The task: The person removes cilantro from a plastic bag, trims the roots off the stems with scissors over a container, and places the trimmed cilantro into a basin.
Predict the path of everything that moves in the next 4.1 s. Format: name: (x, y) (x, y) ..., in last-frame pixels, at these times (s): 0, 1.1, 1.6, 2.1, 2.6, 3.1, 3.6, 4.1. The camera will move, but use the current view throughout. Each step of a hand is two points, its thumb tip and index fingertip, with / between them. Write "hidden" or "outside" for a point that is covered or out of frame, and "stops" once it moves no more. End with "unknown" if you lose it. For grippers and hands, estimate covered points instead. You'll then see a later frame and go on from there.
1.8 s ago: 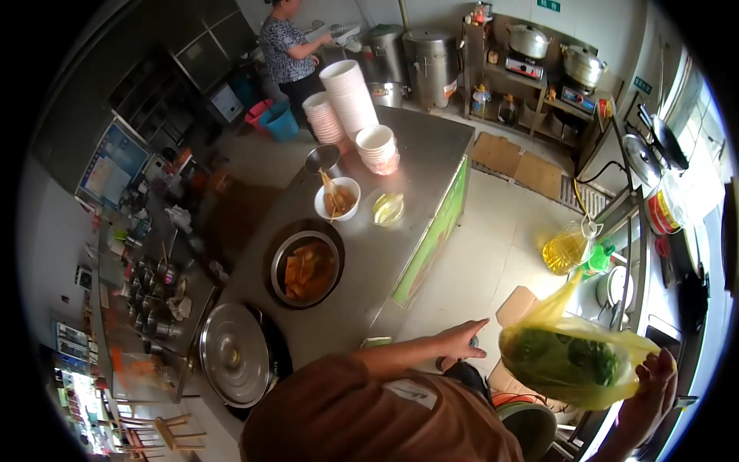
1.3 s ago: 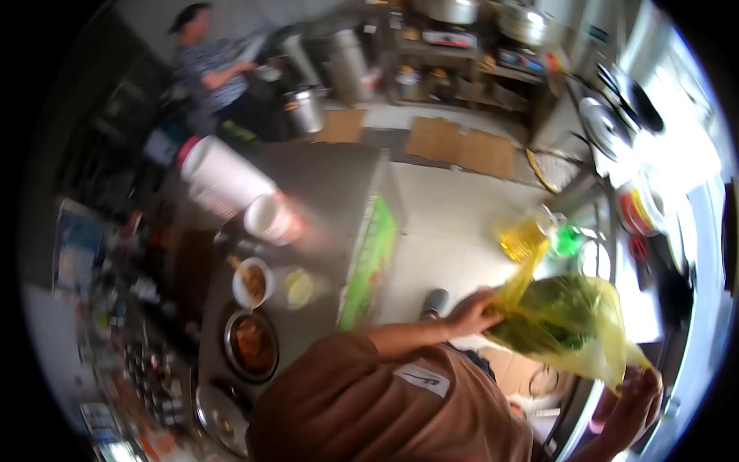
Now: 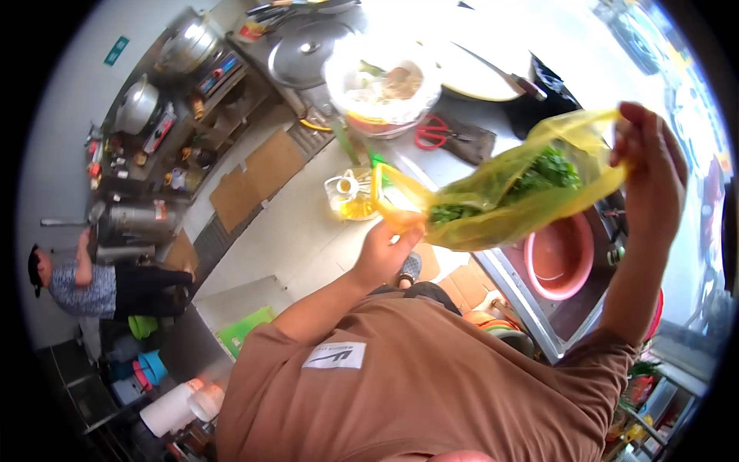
yellow plastic bag: (514, 191) (378, 219) (399, 215) (426, 211) (438, 217) (437, 202) (479, 179) (494, 184)
large bunch of cilantro: (508, 196) (357, 217) (374, 222) (395, 223) (427, 219) (432, 204) (477, 184) (491, 187)
left hand: (423, 235)/(424, 218) (398, 277)/(403, 257) (369, 198)/(395, 202) (380, 218)/(390, 199) (397, 229)/(412, 219) (398, 220)/(415, 214) (453, 190)/(467, 188) (457, 165)/(437, 144)
right hand: (650, 120)/(617, 107) (475, 211)/(460, 212) (516, 230)/(509, 220) (574, 171)/(566, 153) (505, 170)/(496, 165) (478, 133)/(474, 133) (535, 142)/(536, 129) (524, 244)/(533, 235)

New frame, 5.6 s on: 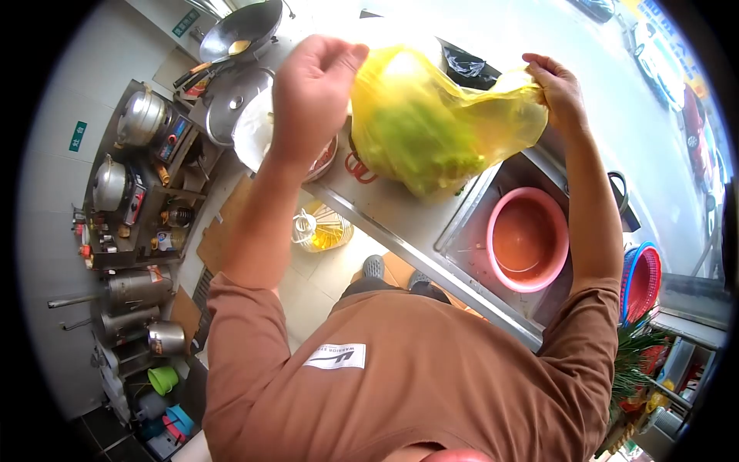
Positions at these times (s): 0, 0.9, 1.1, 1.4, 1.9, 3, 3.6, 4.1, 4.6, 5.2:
yellow plastic bag: (433, 121) (447, 117) (453, 120) (446, 122) (449, 125) (530, 146) (606, 173) (516, 171) (551, 343) (543, 444)
large bunch of cilantro: (421, 141) (426, 142) (427, 142) (424, 141) (421, 153) (405, 152) (411, 162) stops
left hand: (367, 49)/(356, 55) (378, 149)/(387, 152) (374, 150)/(383, 153) (367, 152)/(369, 150) (368, 149)/(369, 141) (401, 187)/(402, 185) (403, 215)/(412, 212) (518, 193)/(526, 155) (511, 362)/(543, 314) (533, 455)/(547, 446)
right hand: (529, 59)/(521, 55) (497, 89)/(487, 95) (520, 96)/(509, 98) (517, 93)/(509, 94) (544, 106)/(539, 100) (613, 131)/(606, 121) (681, 166)/(675, 151) (555, 226)/(595, 176) (595, 382)/(604, 376) (491, 452)/(538, 447)

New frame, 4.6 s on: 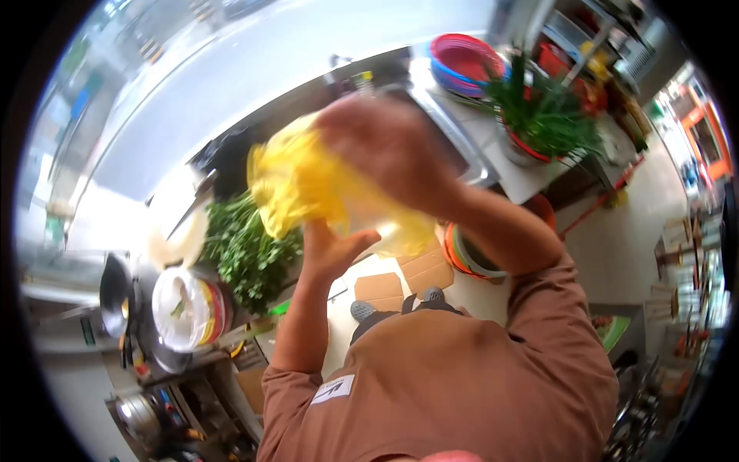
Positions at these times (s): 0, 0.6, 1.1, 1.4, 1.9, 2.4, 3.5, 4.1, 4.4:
yellow plastic bag: (312, 182) (538, 206) (585, 258) (618, 273) (631, 286) (646, 219) (643, 159) (643, 133) (632, 70)
left hand: (370, 224)/(331, 179) (550, 221)/(550, 201) (580, 255)/(575, 247) (614, 326)/(611, 315) (626, 282)/(624, 276) (642, 196)/(641, 197) (642, 168)/(635, 161) (649, 172)/(636, 162) (638, 204)/(625, 197)
right hand: (328, 137)/(325, 126) (530, 273)/(559, 213) (594, 292)/(598, 280) (621, 296)/(625, 291) (643, 287)/(643, 271) (648, 224)/(656, 205) (647, 167)/(647, 149) (646, 145)/(646, 131) (634, 79)/(635, 71)

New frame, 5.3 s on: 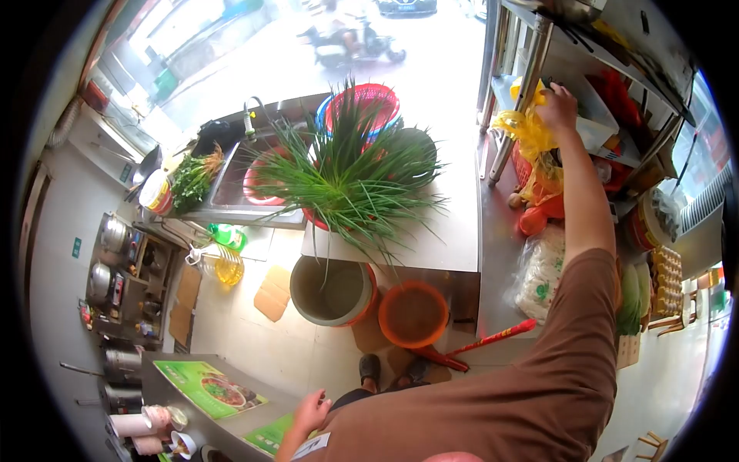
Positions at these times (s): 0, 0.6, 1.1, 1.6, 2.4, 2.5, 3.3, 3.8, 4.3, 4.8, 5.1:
red-handled scissors: hidden hidden hidden hidden hidden hidden (174, 188) (148, 185) (160, 176) (207, 179) (246, 192)
left hand: (330, 403)/(323, 391) (288, 391)/(288, 389) (217, 372)/(220, 373) (242, 394)/(245, 397) (188, 264)/(190, 264) (185, 243)/(188, 243) (174, 191)/(176, 190) (147, 193)/(146, 187) (146, 182)/(150, 176) (183, 189)/(186, 183) (184, 188)/(188, 185)
right hand: (542, 101)/(543, 92) (452, 281)/(443, 268) (255, 313)/(252, 307) (215, 284)/(215, 281) (225, 226)/(229, 223) (219, 217)/(225, 215) (214, 213)/(218, 211) (172, 194)/(172, 192) (170, 185)/(168, 177) (202, 176)/(212, 176) (244, 188)/(253, 189)

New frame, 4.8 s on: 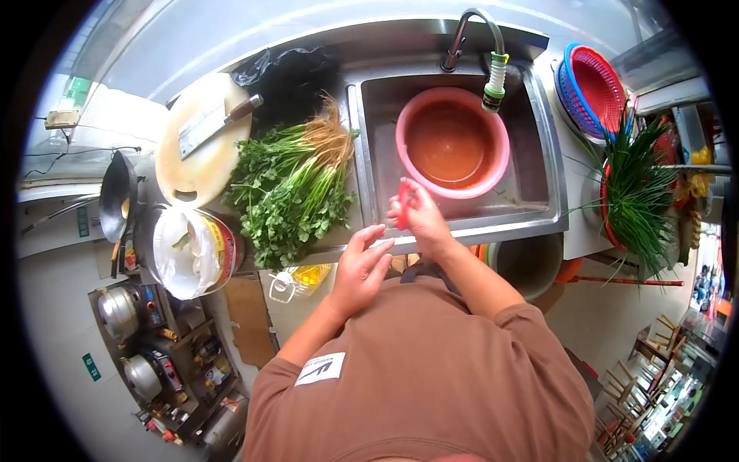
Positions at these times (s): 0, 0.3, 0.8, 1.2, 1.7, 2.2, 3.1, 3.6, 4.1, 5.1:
red-handled scissors: (404, 199) (432, 185) (435, 196) (448, 194) (423, 203) (414, 212) (342, 186) (265, 210) (212, 256) (191, 277)
small handful of cilantro: hidden hidden hidden hidden (306, 190) (286, 194) (269, 223) (241, 236) (192, 295) (174, 310)
left hand: (388, 258)/(395, 241) (371, 248)/(373, 236) (344, 224)/(345, 214) (299, 181)/(295, 175) (320, 188)/(310, 178) (298, 188)/(292, 179) (280, 207)/(279, 201) (244, 226)/(242, 210) (183, 284)/(183, 277) (171, 294)/(174, 289)
right hand: (399, 200)/(399, 184) (433, 180)/(438, 174) (428, 200)/(429, 198) (438, 197)/(441, 194) (411, 204)/(415, 197) (404, 217)/(407, 205) (329, 193)/(334, 172) (253, 225)/(253, 198) (207, 274)/(201, 246) (187, 291)/(189, 271)

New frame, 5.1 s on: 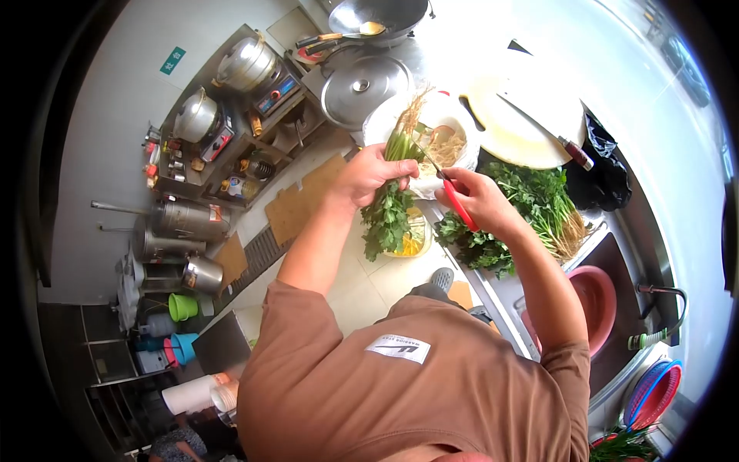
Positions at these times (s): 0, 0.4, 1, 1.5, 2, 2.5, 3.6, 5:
red-handled scissors: (448, 187) (440, 173) (439, 158) (438, 160) (440, 155) (435, 162) (561, 403) (561, 362)
small handful of cilantro: (394, 176) (384, 172) (377, 158) (379, 170) (378, 177) (371, 191) (603, 328) (603, 328)
left hand: (413, 165)/(415, 163) (406, 155)/(410, 151) (392, 139)/(404, 140) (398, 143)/(410, 152) (407, 149)/(404, 156) (405, 162)/(402, 165) (581, 342)/(595, 339) (551, 237)/(548, 229)
right hand: (438, 193)/(444, 176) (429, 174)/(436, 182) (427, 161)/(428, 153) (427, 161)/(429, 158) (429, 161)/(439, 165) (428, 167)/(436, 170) (562, 400)/(564, 391) (562, 355)/(564, 347)

